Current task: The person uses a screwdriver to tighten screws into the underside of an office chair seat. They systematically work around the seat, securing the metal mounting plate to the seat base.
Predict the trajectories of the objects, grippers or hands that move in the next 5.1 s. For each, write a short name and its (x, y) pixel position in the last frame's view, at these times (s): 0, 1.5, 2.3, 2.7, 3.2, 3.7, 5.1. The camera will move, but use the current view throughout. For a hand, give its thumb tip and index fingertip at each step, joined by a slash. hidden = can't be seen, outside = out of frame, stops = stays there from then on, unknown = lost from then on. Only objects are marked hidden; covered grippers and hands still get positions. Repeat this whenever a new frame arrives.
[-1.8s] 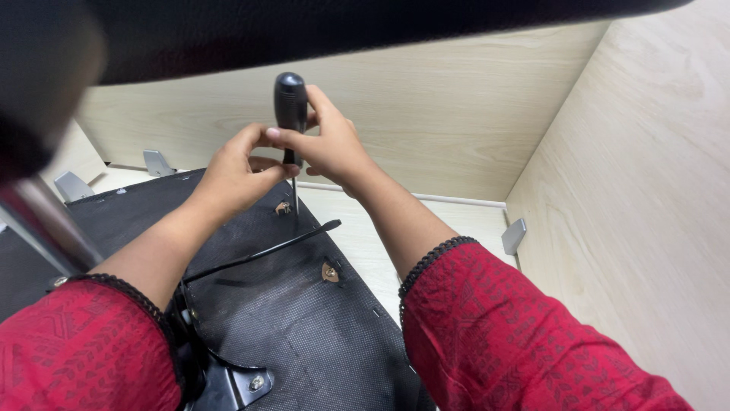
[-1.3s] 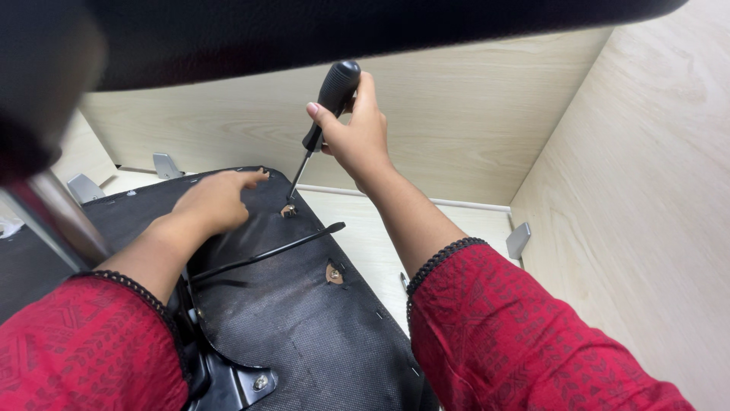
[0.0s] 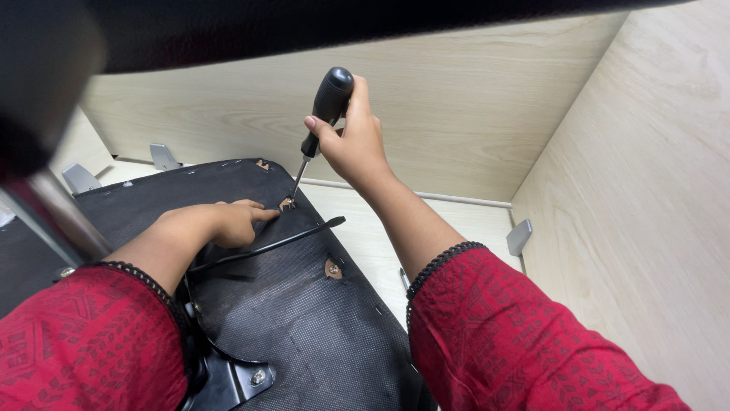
black-handled screwdriver: (322, 120) (298, 119) (291, 114) (289, 120) (286, 117) (290, 119) (282, 120)
left hand: (241, 239)/(280, 214) (243, 236)/(282, 215) (274, 204)/(273, 183) (282, 141)/(284, 120) (283, 133)/(287, 119) (292, 147)/(293, 131) (289, 146)/(285, 143)
right hand: (309, 119)/(336, 83) (285, 124)/(301, 78) (274, 121)/(297, 76) (256, 133)/(295, 109) (278, 129)/(285, 88) (257, 113)/(278, 85) (279, 133)/(284, 93)

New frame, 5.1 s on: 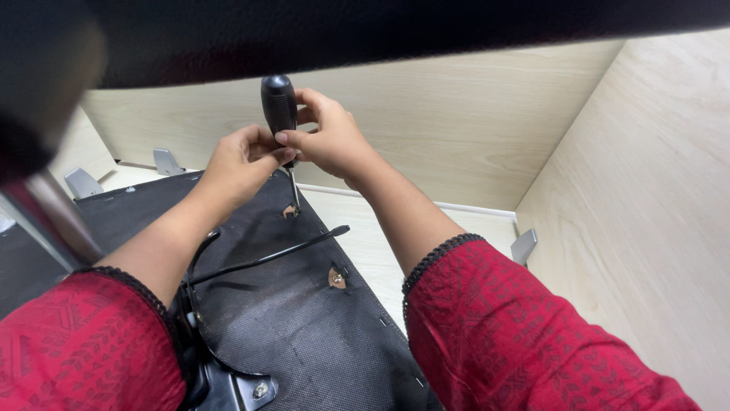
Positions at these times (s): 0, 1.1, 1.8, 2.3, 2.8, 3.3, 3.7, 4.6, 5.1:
black-handled screwdriver: (283, 126) (302, 136) (361, 142) (391, 283) (382, 327) (378, 377) (377, 379) (386, 337) (383, 335)
black office chair: (192, 317) (192, 317) (192, 317) (192, 317) (189, 333) (160, 319) (157, 311) (162, 299) (147, 304)
left hand: (289, 152)/(286, 148) (295, 160)/(282, 139) (280, 164)/(272, 158) (120, 233)/outside (147, 259)/(85, 212) (119, 231)/(103, 187) (134, 227)/(106, 191) (150, 157)/(139, 172) (145, 180)/(128, 190)
right hand: (279, 138)/(285, 99) (287, 157)/(292, 113) (339, 124)/(364, 135) (397, 240)/(386, 276) (374, 284)/(364, 327) (354, 325)/(354, 376) (358, 329)/(356, 369) (376, 282)/(368, 322) (372, 279)/(362, 320)

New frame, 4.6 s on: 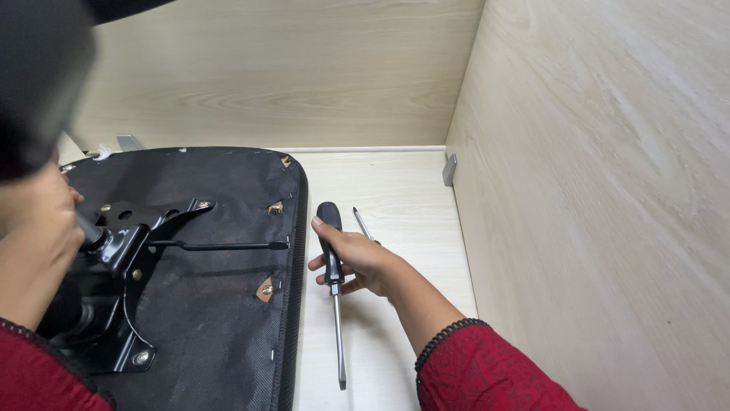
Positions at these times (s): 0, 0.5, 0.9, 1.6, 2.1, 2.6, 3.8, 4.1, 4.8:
black-handled screwdriver: (333, 264) (330, 264) (328, 261) (314, 219) (301, 197) (287, 200) (320, 187) (314, 182) (289, 156)
black office chair: (114, 280) (99, 286) (105, 282) (91, 285) (102, 276) (102, 276) (107, 289) (110, 292) (106, 270)
left hand: (59, 137)/(50, 156) (60, 163)/(43, 176) (59, 169)/(34, 182) (108, 213)/outside (209, 224)/(208, 215) (270, 232)/(263, 234) (195, 280)/(128, 245) (194, 298)/(146, 254) (244, 273)/(253, 252)
right hand: (315, 219)/(317, 257) (312, 217)/(312, 256) (309, 213)/(308, 252) (307, 182)/(299, 214) (296, 156)/(295, 195) (285, 160)/(276, 191) (317, 153)/(315, 169) (309, 149)/(310, 162) (267, 134)/(282, 139)

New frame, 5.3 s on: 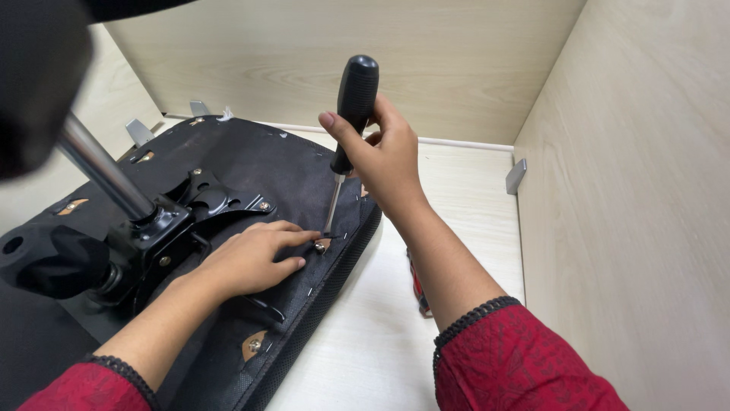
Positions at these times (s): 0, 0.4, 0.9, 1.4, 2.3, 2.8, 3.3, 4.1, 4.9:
black-handled screwdriver: (347, 139) (335, 146) (327, 151) (309, 155) (301, 150) (289, 158) stops
left hand: (304, 263)/(323, 234) (301, 261)/(316, 241) (306, 262)/(317, 240) (306, 267)/(317, 241) (298, 182)/(300, 155) (300, 191)/(299, 160) (306, 197)/(303, 168) (302, 190)/(305, 162) (297, 193)/(292, 178)
right hand: (323, 116)/(341, 121) (306, 126)/(326, 119) (294, 137)/(320, 123) (263, 159)/(308, 136) (260, 145)/(284, 90) (243, 170)/(281, 120) (256, 165)/(262, 105) (272, 167)/(285, 95) (279, 167)/(251, 105)

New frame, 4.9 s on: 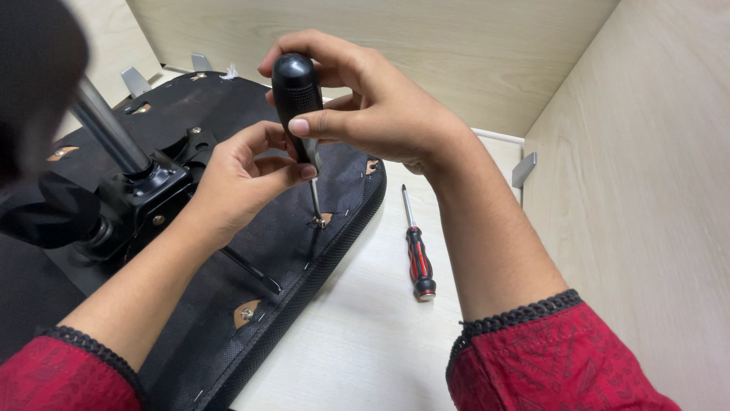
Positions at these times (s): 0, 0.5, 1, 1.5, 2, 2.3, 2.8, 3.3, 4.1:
left hand: (308, 167)/(304, 150) (310, 169)/(304, 153) (309, 171)/(305, 153) (311, 176)/(308, 151) (308, 169)/(312, 149) (312, 178)/(315, 152) (316, 172)/(319, 147) (324, 191)/(321, 173) (307, 164)/(307, 153)
right hand: (293, 135)/(269, 62) (294, 132)/(270, 57) (291, 135)/(269, 61) (295, 143)/(280, 75) (287, 124)/(274, 62) (269, 146)/(277, 74) (276, 151)/(299, 106) (289, 158)/(307, 90) (277, 138)/(280, 61)

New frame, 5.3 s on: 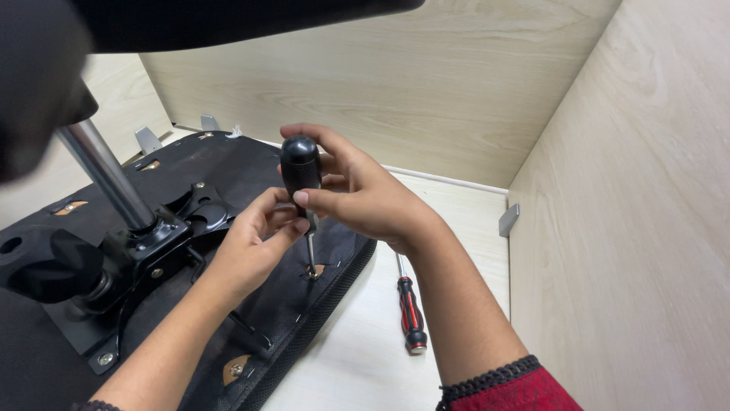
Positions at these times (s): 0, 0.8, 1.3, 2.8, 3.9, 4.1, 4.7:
black-handled screwdriver: (305, 196) (309, 190) (306, 192) (309, 199) (311, 194) (318, 187) (308, 193)
left hand: (306, 223)/(308, 203) (306, 216)/(316, 199) (310, 224)/(314, 206) (311, 228)/(314, 208) (320, 233)/(320, 224) (316, 222)/(315, 198) (328, 232)/(323, 227)
right hand: (296, 202)/(290, 132) (286, 188)/(311, 135) (276, 195)/(281, 135) (293, 203)/(287, 142) (271, 197)/(309, 155) (291, 190)/(311, 118) (272, 200)/(304, 152)

